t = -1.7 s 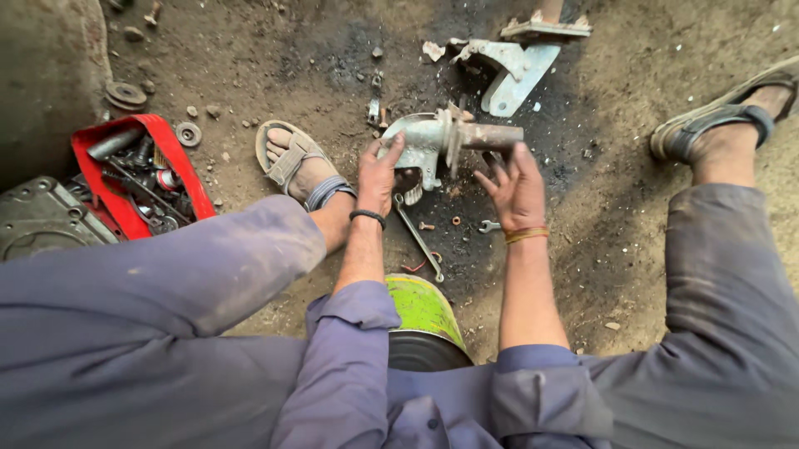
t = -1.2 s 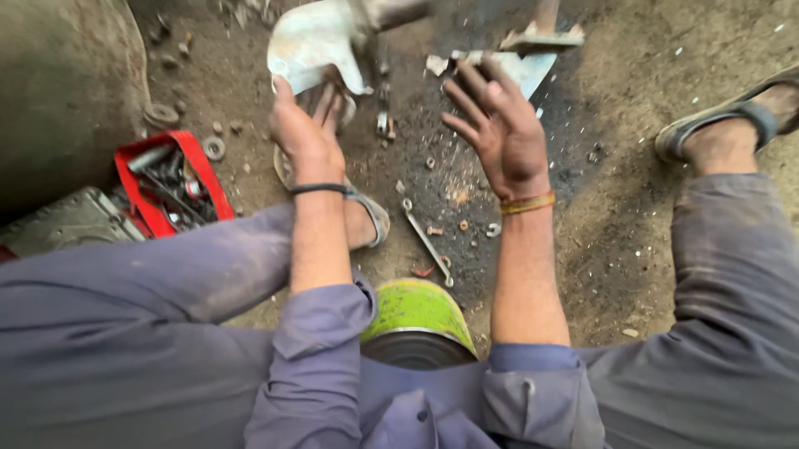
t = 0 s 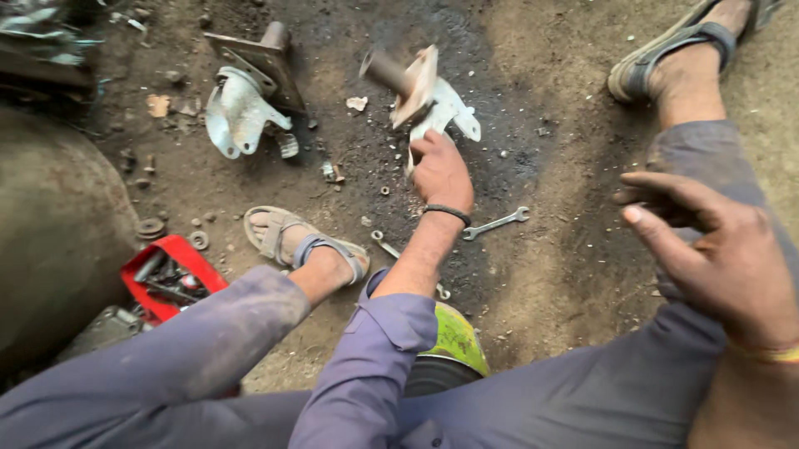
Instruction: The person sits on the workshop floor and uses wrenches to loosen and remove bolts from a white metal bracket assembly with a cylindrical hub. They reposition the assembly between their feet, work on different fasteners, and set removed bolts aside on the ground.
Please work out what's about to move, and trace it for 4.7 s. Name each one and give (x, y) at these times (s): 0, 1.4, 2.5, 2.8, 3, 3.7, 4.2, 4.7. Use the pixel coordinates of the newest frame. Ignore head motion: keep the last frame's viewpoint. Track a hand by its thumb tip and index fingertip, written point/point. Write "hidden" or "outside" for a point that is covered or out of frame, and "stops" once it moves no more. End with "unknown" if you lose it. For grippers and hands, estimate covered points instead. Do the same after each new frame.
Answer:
white bracket with rusty cylindrical hub: (427, 100) (373, 132) (398, 181) stops
long ring wrench: (392, 252) (392, 252) (410, 240) (418, 228) (413, 226) (414, 219) (427, 213) (431, 212)
open-end wrench: (496, 223) (496, 223) (503, 220) (504, 218) (502, 214) (509, 203) (512, 187) (455, 226)
left hand: (434, 150)/(431, 151) (425, 161)/(424, 161) (406, 226)/(393, 220) (421, 241)/(414, 227) (418, 240)/(411, 225) (412, 227)/(414, 223) (420, 206)/(425, 212) (424, 201)/(431, 205)
right hand: (634, 213)/(632, 179) (630, 245)/(631, 197) (497, 223)/(519, 233) (480, 211)/(483, 221) (480, 213)/(487, 213) (499, 203)/(498, 209) (496, 218)/(492, 204) (455, 236)/(448, 235)

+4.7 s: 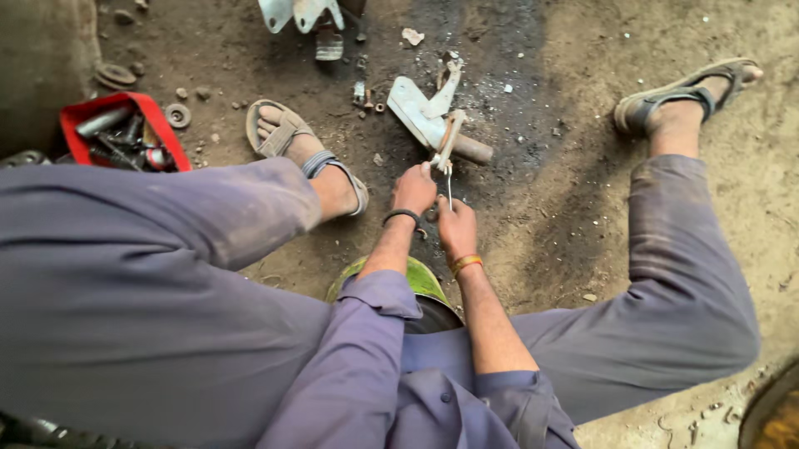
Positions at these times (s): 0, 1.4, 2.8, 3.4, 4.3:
right hand: (446, 204)/(436, 203) (443, 210)/(446, 195) (453, 196)/(437, 217) (441, 195)/(424, 213) (444, 186)/(426, 204)

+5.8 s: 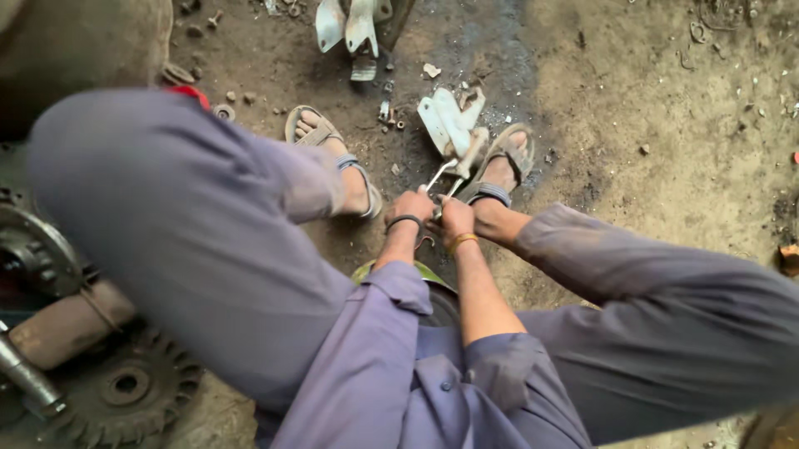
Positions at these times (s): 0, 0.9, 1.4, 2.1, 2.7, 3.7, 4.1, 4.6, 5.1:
long ring wrench: (432, 185) (426, 193) (424, 190) (441, 165) (500, 211) (474, 192) (517, 231) (494, 210) (433, 166)
open-end wrench: (451, 193) (483, 211) (473, 205) (481, 201) (471, 201) (476, 201) (475, 195) (471, 194) (471, 189)
left hand: (425, 183)/(416, 199) (413, 195)/(415, 212) (412, 191)/(413, 210) (434, 159)/(438, 178) (493, 211)/(482, 213) (461, 204)/(455, 202) (495, 223)/(488, 217) (485, 210)/(469, 207) (427, 172)/(424, 190)
right hand: (443, 189)/(434, 190) (489, 214)/(489, 213) (476, 208)/(479, 210) (499, 187)/(480, 196) (476, 195)/(463, 193) (480, 192)/(466, 188) (479, 195)/(466, 176) (470, 187)/(464, 168) (482, 180)/(468, 179)

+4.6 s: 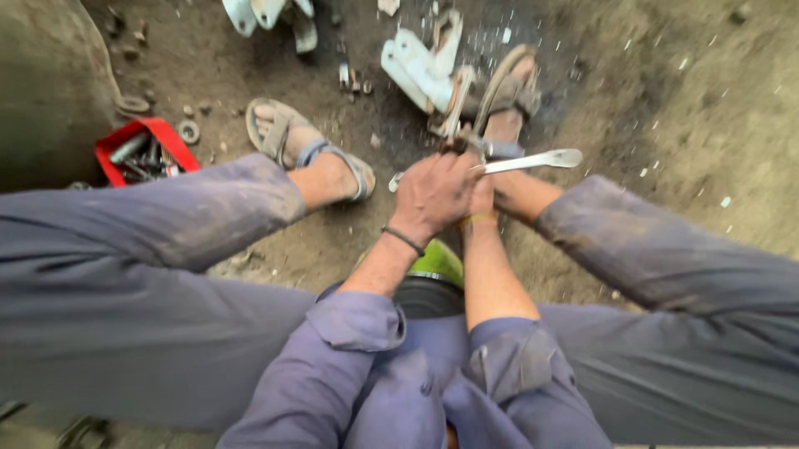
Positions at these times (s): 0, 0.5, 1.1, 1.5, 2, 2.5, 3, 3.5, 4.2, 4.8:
long ring wrench: (493, 167) (420, 123) (444, 160) (451, 161) (433, 172) (442, 177) (437, 167) (432, 173) (428, 179) (425, 185)
open-end wrench: (474, 145) (475, 138) (488, 136) (489, 141) (479, 162) (485, 158) (468, 149) (460, 158) (458, 167) (450, 154)
left hand: (482, 170)/(462, 170) (410, 134)/(417, 153) (430, 155)/(434, 174) (430, 164)/(438, 183) (421, 163)/(426, 180) (427, 171)/(434, 190) (423, 158)/(431, 178) (420, 169)/(425, 187) (421, 178)/(418, 189) (425, 193)/(425, 224)
right hand: (470, 137)/(460, 115) (485, 123)/(469, 125) (487, 130)/(485, 142) (489, 135)/(480, 152) (470, 163)/(484, 176) (477, 157)/(486, 170) (463, 149)/(462, 164) (448, 174)/(457, 184) (445, 194)/(459, 202) (441, 178)/(459, 174)

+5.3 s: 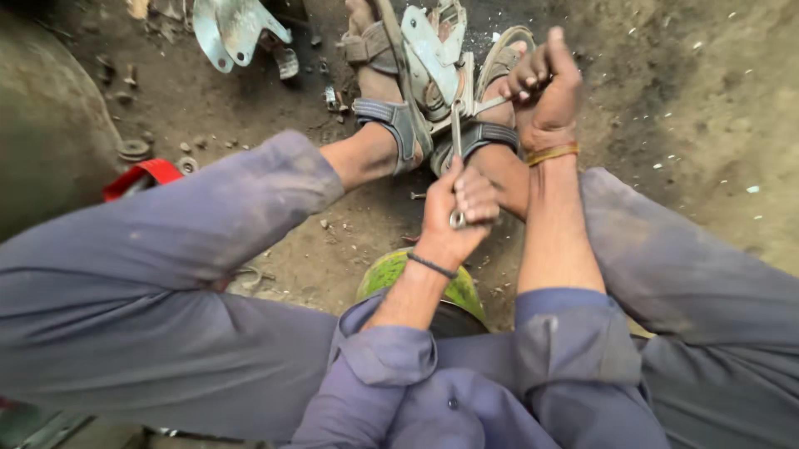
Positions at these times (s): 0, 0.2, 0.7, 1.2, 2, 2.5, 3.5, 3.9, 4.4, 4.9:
long ring wrench: (457, 156) (475, 137) (501, 125) (536, 69) (411, 168) (397, 172) (430, 184) (423, 98) (434, 122) (428, 195)
open-end wrench: (497, 102) (508, 90) (523, 91) (484, 137) (432, 151) (422, 157) (452, 182) (451, 153) (439, 183) (443, 160)
left hand: (453, 157)/(454, 190) (472, 133)/(481, 156) (501, 102)/(520, 132) (560, 38)/(575, 37) (417, 145)/(417, 164) (385, 169)/(388, 193) (438, 180)/(439, 190) (429, 82)/(418, 85) (445, 106)/(428, 109) (420, 163)/(431, 166)
right hand: (565, 30)/(545, 74) (592, 22)/(563, 60) (608, 30)/(585, 66) outside/(581, 16) (420, 155)/(419, 141) (420, 148)/(430, 123) (450, 144)/(443, 130) (444, 137)/(434, 133) (427, 153)/(425, 154) (441, 144)/(433, 136)

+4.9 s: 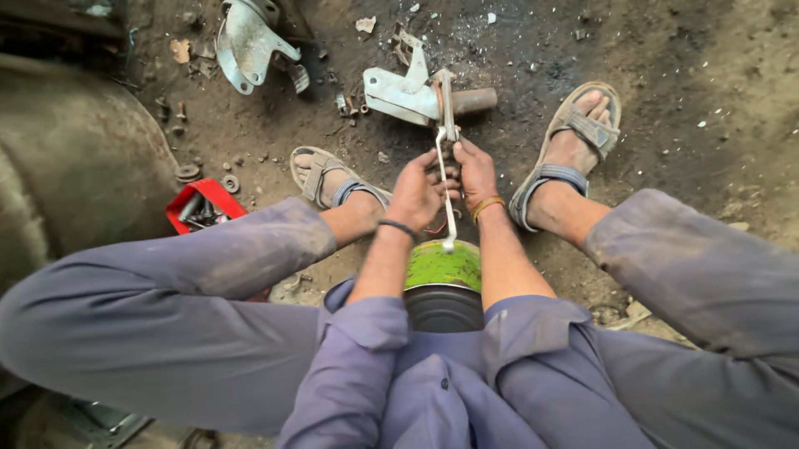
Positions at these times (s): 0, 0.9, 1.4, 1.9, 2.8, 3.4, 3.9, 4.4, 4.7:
long ring wrench: (446, 190) (444, 159) (447, 158) (430, 165) (441, 153) (430, 159) (441, 174) (432, 158) (438, 156)
open-end wrench: (457, 152) (487, 150) (478, 152) (468, 153) (471, 158) (473, 161) (455, 145) (478, 148) (479, 164)
left hand: (435, 159)/(446, 160) (440, 144)/(453, 173) (424, 139)/(442, 149) (419, 154)/(443, 185) (412, 111)/(434, 131) (421, 144)/(438, 166) (408, 137)/(438, 151) (420, 143)/(440, 170) (424, 140)/(440, 163)
right hand: (453, 137)/(445, 130) (477, 136)/(476, 140) (449, 150)/(450, 132) (460, 141)/(455, 139) (447, 140)/(444, 131) (448, 129)/(445, 138) (448, 132)/(444, 129) (450, 125)/(448, 134) (452, 130)/(449, 140)

